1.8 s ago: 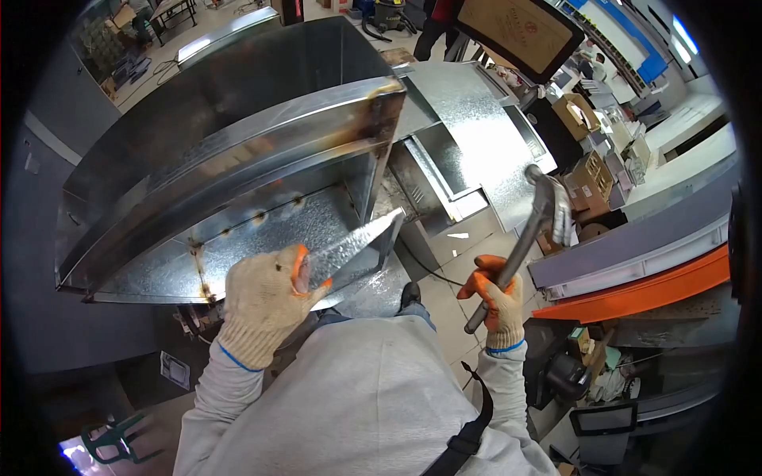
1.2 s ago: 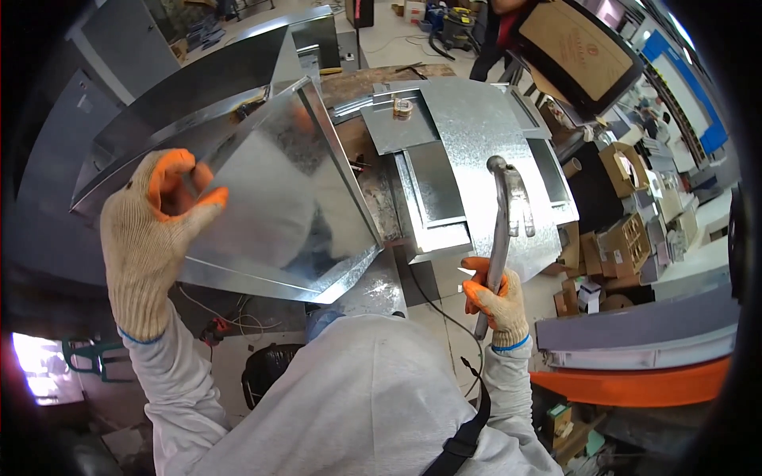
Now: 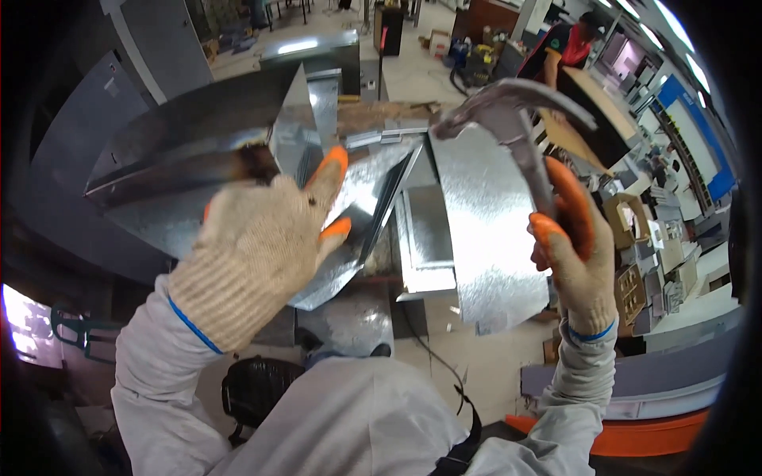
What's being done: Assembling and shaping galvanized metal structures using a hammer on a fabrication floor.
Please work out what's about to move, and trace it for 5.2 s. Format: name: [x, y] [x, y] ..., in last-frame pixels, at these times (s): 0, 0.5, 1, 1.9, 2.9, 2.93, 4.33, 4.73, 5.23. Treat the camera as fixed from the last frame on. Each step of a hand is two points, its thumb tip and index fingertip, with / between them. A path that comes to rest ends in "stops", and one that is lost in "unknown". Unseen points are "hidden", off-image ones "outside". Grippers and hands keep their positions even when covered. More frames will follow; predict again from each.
steel claw hammer: [532, 167] [523, 111] [512, 104] [507, 99] [478, 76] [449, 115] [520, 70] [482, 117] [489, 119]
galvanized sheet panel with folded edges: [351, 220] [338, 215] [328, 212] [325, 217] [323, 226] [324, 225] [309, 228] [309, 230] [314, 233]
left hand: [327, 236]/[315, 167] [316, 231]/[299, 168] [316, 210]/[296, 157] [313, 215]/[285, 166] [305, 225]/[282, 170] [305, 224]/[283, 168] [296, 216]/[272, 154] [295, 220]/[270, 158] [302, 223]/[273, 168]
right hand: [539, 226]/[545, 169] [549, 180]/[552, 116] [529, 168]/[535, 108] [520, 155]/[527, 97] [501, 140]/[501, 72] [497, 153]/[494, 85] [513, 162]/[530, 76] [499, 186]/[505, 107] [507, 194]/[515, 113]

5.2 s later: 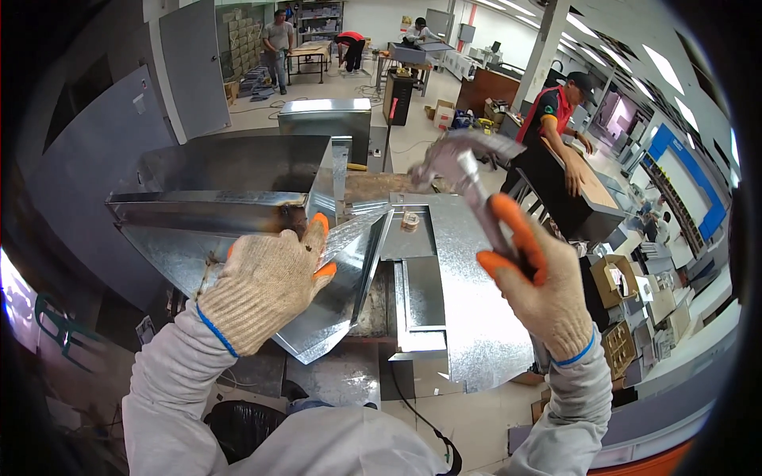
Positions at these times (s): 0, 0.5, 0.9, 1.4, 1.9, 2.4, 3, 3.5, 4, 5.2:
steel claw hammer: [479, 205] [520, 175] [496, 213] [488, 216] [423, 199] [426, 231] [421, 344] [425, 323] [408, 316] [402, 347]
galvanized sheet panel with folded edges: [336, 284] [339, 288] [332, 286] [334, 289] [330, 292] [336, 295] [276, 332] [258, 365] [308, 388] [319, 388]
left hand: [327, 275]/[307, 227] [332, 281]/[311, 230] [316, 275]/[306, 224] [284, 273]/[271, 223] [283, 282]/[269, 230] [288, 288]/[278, 240] [184, 328]/[170, 289] [61, 349]/[67, 336] [189, 405]/[204, 389] [206, 403]/[230, 401]
right hand: [489, 260]/[498, 199] [507, 237]/[524, 173] [498, 262]/[512, 206] [489, 257]/[501, 209] [437, 268]/[435, 217] [441, 275]/[442, 223] [406, 354]/[410, 352] [404, 334]/[411, 330] [384, 342]/[387, 324] [387, 365]/[391, 353]

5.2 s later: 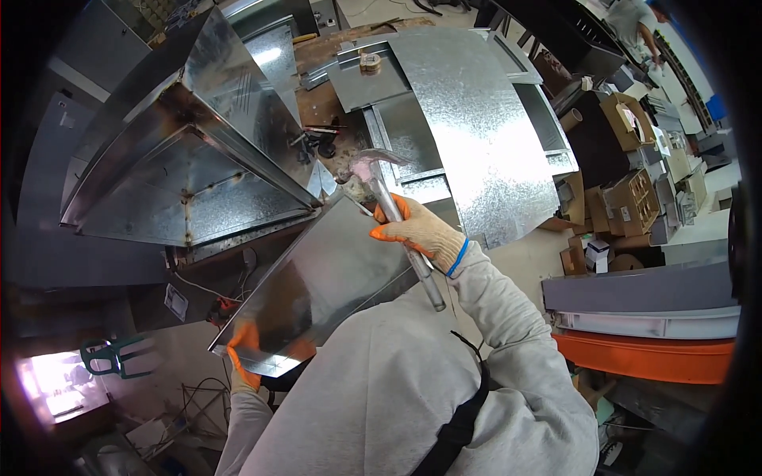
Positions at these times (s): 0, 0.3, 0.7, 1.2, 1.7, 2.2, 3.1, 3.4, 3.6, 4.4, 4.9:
steel claw hammer: [388, 208] [390, 201] [410, 187] [409, 200] [427, 49] [187, 194] [140, 243] [133, 229] [125, 216] outside outside
galvanized sheet panel with folded edges: [319, 283] [324, 271] [333, 268] [339, 273] [385, 190] [303, 217] [294, 193] [288, 198] [269, 189] [263, 173] [254, 179]
left hand: [227, 346]/[249, 331] [228, 338]/[247, 335] [232, 332]/[240, 345] [245, 333]/[258, 340] [277, 275]/[295, 272] [282, 272]/[253, 244] [207, 233]/[212, 216] [203, 218]/[197, 202] [174, 208]/[188, 197] [202, 234]/[189, 217] [200, 234]/[199, 229]
right hand: [375, 236]/[377, 219] [375, 217]/[377, 202] [396, 186]/[401, 186] [395, 205]/[402, 204] [407, 109]/[410, 68] [252, 179]/[224, 152] [179, 198]/[161, 191] [170, 188]/[142, 189] [162, 174]/[140, 169] outside outside

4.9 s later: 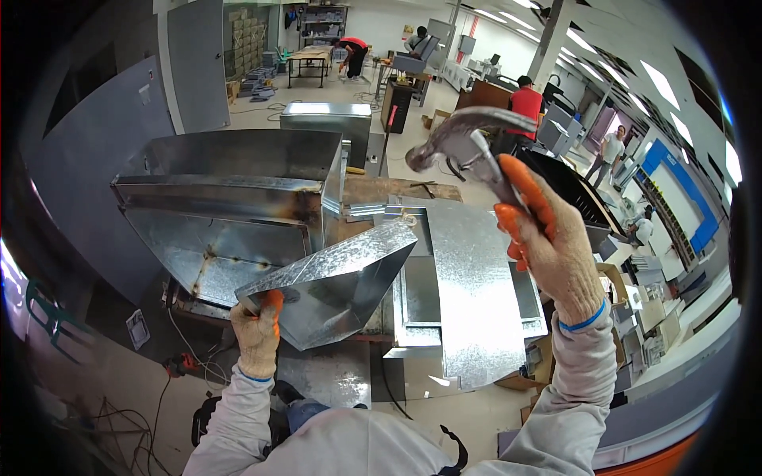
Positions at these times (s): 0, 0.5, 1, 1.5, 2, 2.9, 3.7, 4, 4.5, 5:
steel claw hammer: [494, 176] [510, 147] [436, 198] [440, 203] [506, 166] [454, 208] [452, 214] [493, 183] [460, 224] [496, 314]
galvanized sheet panel with folded edges: [333, 286] [328, 285] [323, 286] [332, 284] [323, 277] [323, 278] [325, 274] [328, 280] [332, 277] [316, 279]
left hand: [277, 302]/[271, 296] [268, 297]/[266, 289] [265, 294]/[262, 282] [260, 289]/[259, 278] [260, 282]/[260, 274] [265, 287]/[260, 276] [277, 283]/[275, 273] [274, 289]/[273, 281] [274, 289]/[271, 279] [241, 271]/[235, 260]
right hand: [507, 220]/[505, 169] [504, 191]/[508, 140] [465, 217]/[450, 173] [449, 226]/[442, 189] [516, 205]/[513, 158] [476, 239]/[468, 192] [472, 252]/[465, 198] [494, 223]/[495, 164] [478, 259]/[470, 213] [478, 343]/[478, 314]

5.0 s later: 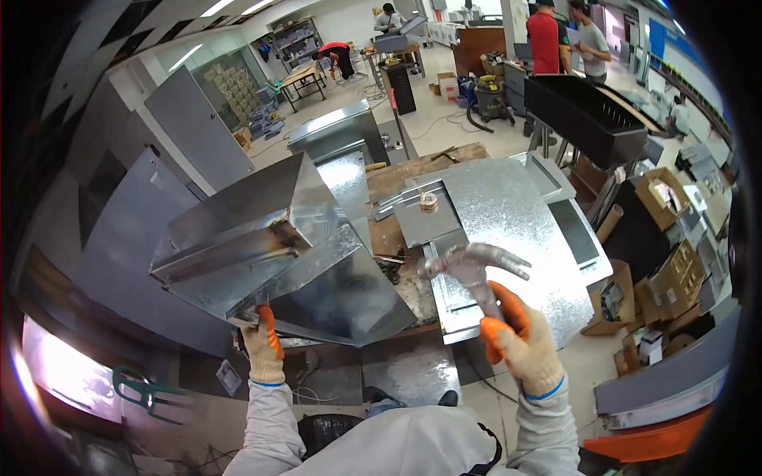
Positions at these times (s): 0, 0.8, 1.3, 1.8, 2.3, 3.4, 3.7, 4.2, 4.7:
steel claw hammer: [483, 295] [493, 329] [489, 341] [449, 378] [436, 364] [404, 316] stops
galvanized sheet panel with folded edges: [336, 295] [347, 292] [345, 295] [344, 303] [275, 360] [193, 376] [179, 330] [204, 336] [207, 376]
left hand: [263, 309]/[258, 302] [268, 328]/[239, 291] [278, 311]/[252, 272] [286, 298]/[257, 281] [175, 340]/[166, 320] [104, 395]/[88, 370] [125, 354]/[108, 320] [172, 315]/[159, 302] [211, 347]/[204, 301]
right hand: [489, 327]/[490, 290] [491, 352]/[492, 332] [473, 358]/[476, 346] [441, 389]/[439, 376] [432, 376]/[437, 374] [379, 329]/[378, 339] [342, 336]/[343, 315] [232, 423]/[239, 399] [201, 434]/[210, 426]

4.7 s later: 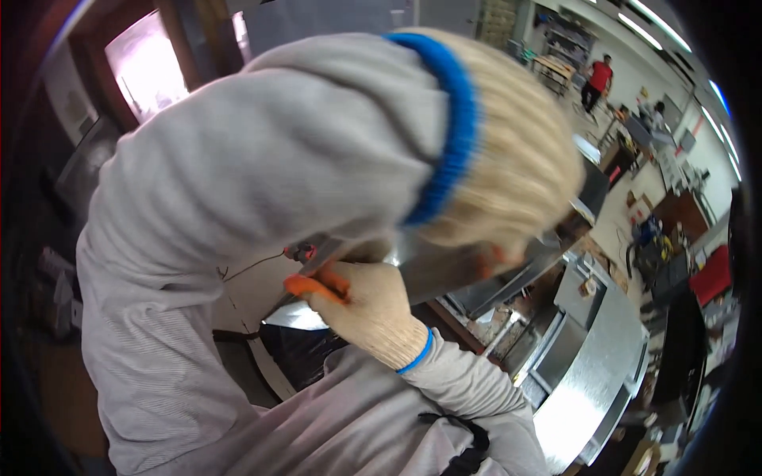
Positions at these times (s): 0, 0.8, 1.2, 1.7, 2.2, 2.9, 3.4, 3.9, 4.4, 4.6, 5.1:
galvanized sheet panel with folded edges: [417, 262] [385, 224] [420, 171] [584, 28] [508, 8] [515, 61] [479, 91] [476, 97] [504, 150] [505, 155] [502, 91]
left hand: [489, 259]/[514, 204] [276, 333]/[263, 295] [203, 276]/[172, 254] [256, 28]/outside outside [460, 40]/[465, 34] [446, 86]/[458, 74] [412, 47]/[412, 32] [388, 54]/[391, 60] [381, 65]/[384, 62] [365, 30]/[396, 17]
right hand: [301, 291]/[315, 287] [334, 226]/[330, 233] [298, 196]/[289, 196] [718, 172]/[672, 57] [652, 55]/[593, 10] [588, 72]/[543, 60] [569, 149]/[544, 146] [552, 188]/[528, 185] [530, 197]/[531, 205] [631, 258]/[635, 250] [645, 216]/[639, 213]

